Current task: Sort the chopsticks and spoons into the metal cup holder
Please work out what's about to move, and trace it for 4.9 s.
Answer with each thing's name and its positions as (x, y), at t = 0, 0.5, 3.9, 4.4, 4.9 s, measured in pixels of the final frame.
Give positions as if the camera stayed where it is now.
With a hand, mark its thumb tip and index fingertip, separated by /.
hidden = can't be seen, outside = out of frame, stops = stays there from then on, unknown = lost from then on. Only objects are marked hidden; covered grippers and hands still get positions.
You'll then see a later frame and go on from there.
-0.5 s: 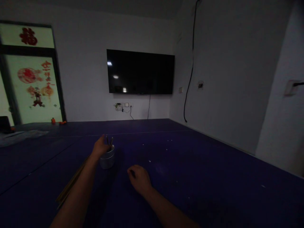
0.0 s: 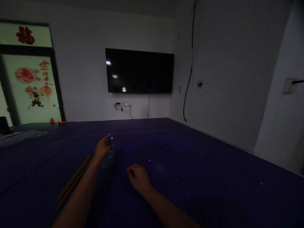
bunch of white and metal spoons: (110, 142) (110, 141) (91, 174) (89, 175) (88, 177)
left hand: (112, 146)/(109, 137) (111, 146)/(111, 140) (93, 163)/(95, 164) unknown

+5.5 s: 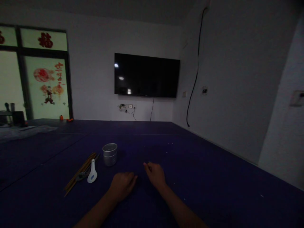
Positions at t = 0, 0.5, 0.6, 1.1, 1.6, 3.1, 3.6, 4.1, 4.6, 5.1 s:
bundle of wooden chopsticks: (81, 171) (81, 171) (81, 171) (81, 171) (80, 171) hidden hidden (73, 171) (105, 154) (127, 160)
left hand: (136, 178)/(133, 183) (116, 159)/(116, 150) (113, 158)/(111, 148) (94, 159)/(91, 157) (91, 162)/(83, 167) unknown
right hand: (145, 163)/(147, 174) (140, 170)/(143, 179) (140, 170)/(143, 179) (140, 170)/(143, 179) (140, 171)/(142, 180) (139, 173)/(142, 181) (138, 174)/(141, 182) (138, 175)/(141, 183) (137, 171)/(135, 170) (132, 176)/(133, 158)

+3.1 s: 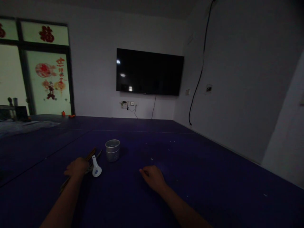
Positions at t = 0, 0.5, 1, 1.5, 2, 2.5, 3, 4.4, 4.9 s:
bundle of wooden chopsticks: hidden hidden (77, 165) (112, 149) (132, 157) (137, 156) (139, 157) (140, 171) (140, 171)
right hand: (141, 170)/(143, 178) (140, 170)/(143, 178) (140, 171)/(143, 179) (139, 168)/(137, 166) (134, 172)/(135, 155) (135, 173)/(130, 171) (137, 169)/(134, 174) (141, 167)/(137, 169) (142, 170)/(138, 172)

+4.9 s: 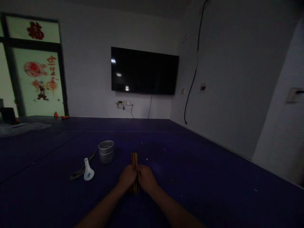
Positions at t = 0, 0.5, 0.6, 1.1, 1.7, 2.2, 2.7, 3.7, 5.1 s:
single wooden chopstick: hidden hidden hidden hidden hidden hidden hidden (133, 158) (140, 171)
left hand: (135, 170)/(137, 174) (134, 172)/(134, 175) (134, 172)/(135, 174) (134, 173)/(135, 171) (133, 172)/(135, 170) (134, 171)/(133, 171) (135, 171)/(134, 171) (131, 157)/(130, 156) (140, 173)/(141, 173)
right hand: (137, 170)/(133, 173) (137, 172)/(132, 173) (137, 172)/(132, 173) (136, 172)/(131, 172) (136, 171)/(133, 171) (137, 171)/(134, 173) (138, 171)/(134, 172) (141, 165)/(134, 161) (143, 165)/(138, 165)

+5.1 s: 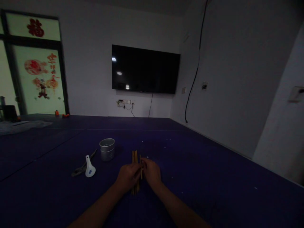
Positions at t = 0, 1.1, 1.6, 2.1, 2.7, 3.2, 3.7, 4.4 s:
single wooden chopstick: (141, 168) (142, 173) (140, 181) stops
left hand: (140, 170)/(142, 170) (138, 169)/(139, 169) (134, 167)/(131, 170) stops
right hand: (143, 163)/(139, 163) (141, 166)/(140, 162) (140, 169)/(138, 168) (139, 170)/(137, 172) (139, 168)/(136, 168) stops

